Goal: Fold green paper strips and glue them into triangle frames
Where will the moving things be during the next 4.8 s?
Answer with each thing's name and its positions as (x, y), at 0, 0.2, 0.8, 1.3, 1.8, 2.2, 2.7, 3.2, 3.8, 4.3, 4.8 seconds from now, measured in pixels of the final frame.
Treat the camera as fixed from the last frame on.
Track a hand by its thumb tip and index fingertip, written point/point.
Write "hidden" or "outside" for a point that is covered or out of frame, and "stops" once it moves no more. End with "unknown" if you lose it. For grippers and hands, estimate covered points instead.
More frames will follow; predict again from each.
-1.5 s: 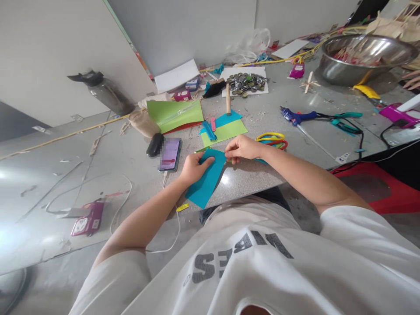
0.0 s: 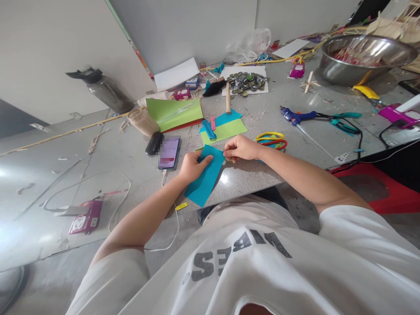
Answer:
right hand: (216, 161)/(227, 158) (215, 162)/(226, 158) (216, 159)/(226, 157) (217, 158)/(226, 157) (218, 163)/(226, 158) (219, 164)/(226, 158) (222, 158)/(227, 157) (224, 156)/(227, 158) (223, 157)/(227, 156) stops

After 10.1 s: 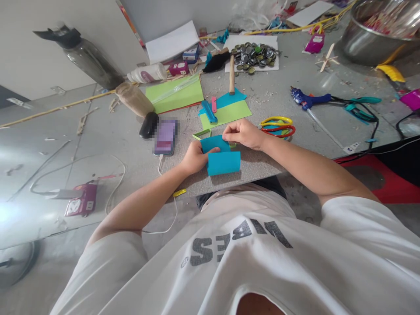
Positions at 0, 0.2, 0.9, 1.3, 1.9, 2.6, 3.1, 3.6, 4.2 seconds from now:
blue paper sheet: (221, 156) (223, 153) (240, 177) (235, 175) (236, 173) stops
right hand: (214, 142)/(225, 140) (215, 144)/(224, 140) (218, 152)/(222, 150) (215, 146)/(222, 149) (216, 147)/(220, 151) (216, 147)/(218, 149) (216, 146)/(219, 150) (217, 147)/(219, 150) (215, 144)/(218, 149)

